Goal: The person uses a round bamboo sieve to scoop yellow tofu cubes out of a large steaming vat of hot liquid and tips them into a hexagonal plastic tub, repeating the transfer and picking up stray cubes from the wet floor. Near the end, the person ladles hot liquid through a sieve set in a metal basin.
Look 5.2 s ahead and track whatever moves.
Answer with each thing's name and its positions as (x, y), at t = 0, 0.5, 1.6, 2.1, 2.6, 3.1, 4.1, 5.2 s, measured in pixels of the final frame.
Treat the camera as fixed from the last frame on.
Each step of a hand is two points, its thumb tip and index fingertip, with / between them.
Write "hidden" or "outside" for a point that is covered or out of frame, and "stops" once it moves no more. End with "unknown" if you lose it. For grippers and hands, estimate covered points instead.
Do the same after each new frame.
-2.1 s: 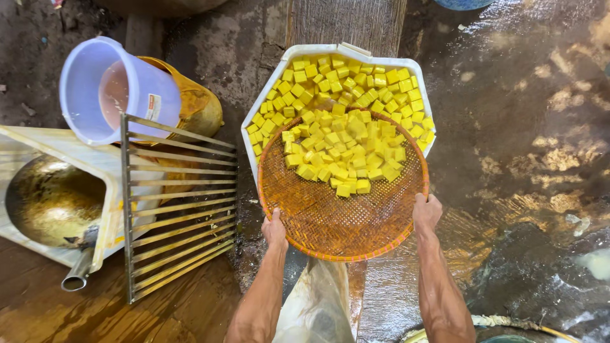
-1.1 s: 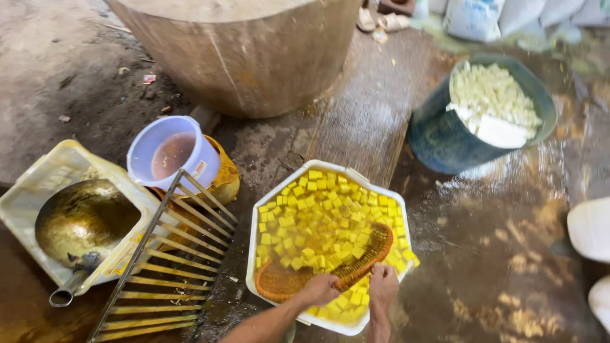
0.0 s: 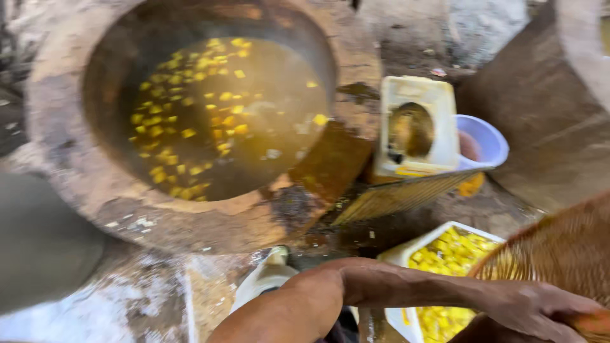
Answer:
round woven bamboo sieve: (548, 267) (346, 68) (264, 123) (236, 146) (220, 128) (209, 117) (210, 124) (415, 314)
left hand: (574, 341)/(579, 327) (193, 203)/(186, 187) (237, 165)/(241, 174) (210, 181)/(211, 184) (186, 156)/(187, 160) (171, 150)/(171, 159) (163, 175)/(156, 168) (368, 268)/(376, 256)
right hand: (535, 311)/(567, 319) (379, 134)/(410, 109) (295, 121)/(302, 110) (281, 121)/(291, 124) (267, 101)/(271, 105) (258, 97)/(262, 101) (290, 124)/(289, 126) outside

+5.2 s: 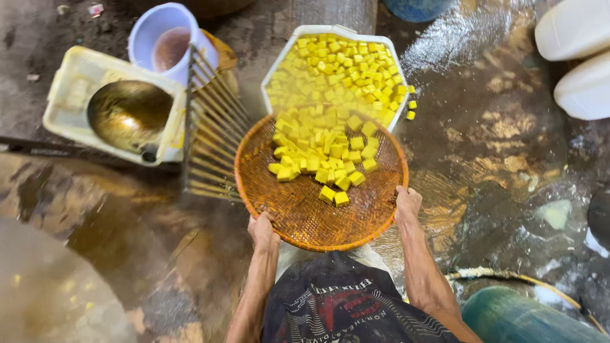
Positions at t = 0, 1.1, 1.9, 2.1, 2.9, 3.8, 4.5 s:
round woven bamboo sieve: (322, 178) (343, 121) (323, 84) (295, 103) (61, 251) outside (79, 322)
left hand: (270, 214)/(262, 200) (301, 122)/(288, 120) (248, 137)/(263, 142) (226, 183)/(227, 171) outside outside outside
right hand: (398, 182)/(397, 187) (401, 98)/(395, 102) (354, 6)/(354, 23) (350, 81)/(352, 75) (151, 205)/(134, 186) outside (68, 282)/(58, 274)

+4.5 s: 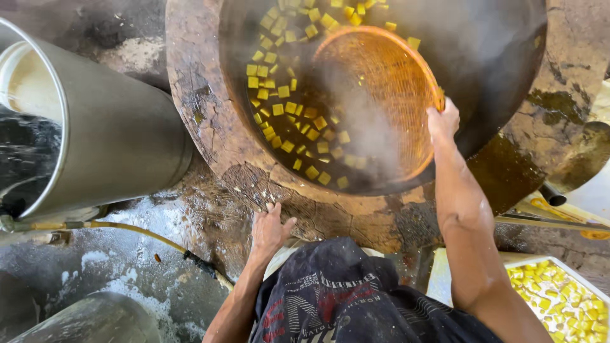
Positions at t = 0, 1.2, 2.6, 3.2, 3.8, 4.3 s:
round woven bamboo sieve: (376, 105) (331, 111) (327, 67) (339, 97) (445, 192) (482, 305)
left hand: (294, 221)/(278, 204) (302, 140)/(306, 145) (273, 96)/(263, 98) (277, 130)/(269, 123) (343, 213)/(339, 194) (403, 268)/(407, 253)
right hand: (429, 106)/(437, 96) (363, 127)/(362, 126) (388, 82)/(388, 85) (419, 122)/(418, 121) (524, 274)/(523, 271) outside

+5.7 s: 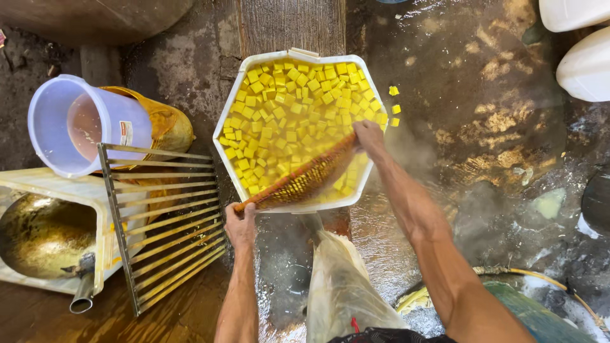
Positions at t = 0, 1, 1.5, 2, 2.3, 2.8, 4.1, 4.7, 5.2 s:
round woven bamboo sieve: (303, 179) (243, 252) outside outside outside outside outside outside outside
left hand: (251, 202)/(241, 204) (203, 329)/(201, 310) outside outside outside outside outside outside outside
right hand: (353, 120)/(353, 129) (251, 267)/(265, 241) (262, 334)/(255, 317) (227, 315)/(222, 306) outside outside outside outside outside

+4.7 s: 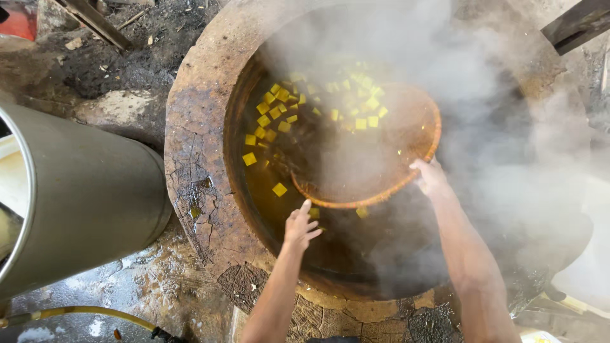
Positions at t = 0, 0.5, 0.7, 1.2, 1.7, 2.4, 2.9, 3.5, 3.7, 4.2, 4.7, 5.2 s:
round woven bamboo sieve: (364, 146) (342, 168) (332, 174) (324, 162) (328, 158) (402, 249) outside outside outside outside outside outside
left hand: (308, 201)/(306, 208) (309, 211)/(311, 210) (297, 213)/(295, 213) (277, 198)/(266, 200) (276, 193)/(265, 181) (315, 299)/(302, 279) outside/(379, 321) outside outside outside outside outside
right hand: (411, 165)/(415, 146) (399, 166)/(399, 167) (392, 149)/(404, 150) (389, 153)/(393, 160) (399, 159)/(396, 164) (499, 298)/(494, 296) outside outside outside outside outside outside

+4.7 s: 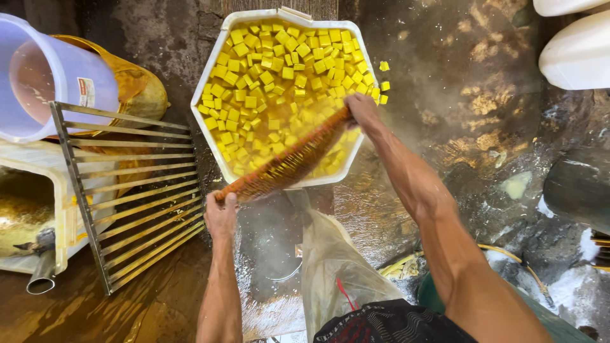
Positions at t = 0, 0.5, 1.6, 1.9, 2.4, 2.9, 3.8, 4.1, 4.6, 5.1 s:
round woven bamboo sieve: (288, 160) (257, 135) outside (303, 341) (290, 341) (295, 333) (288, 323) (275, 315) outside outside
left hand: (232, 194)/(225, 195) (191, 220)/(223, 219) outside outside outside outside outside outside outside outside
right hand: (344, 95)/(344, 104) (217, 50)/(236, 65) outside/(299, 331) (328, 339)/(329, 309) (316, 334)/(316, 302) (333, 315)/(340, 283) (340, 291)/(339, 277) (345, 285)/(338, 272) (285, 300)/(287, 290) outside

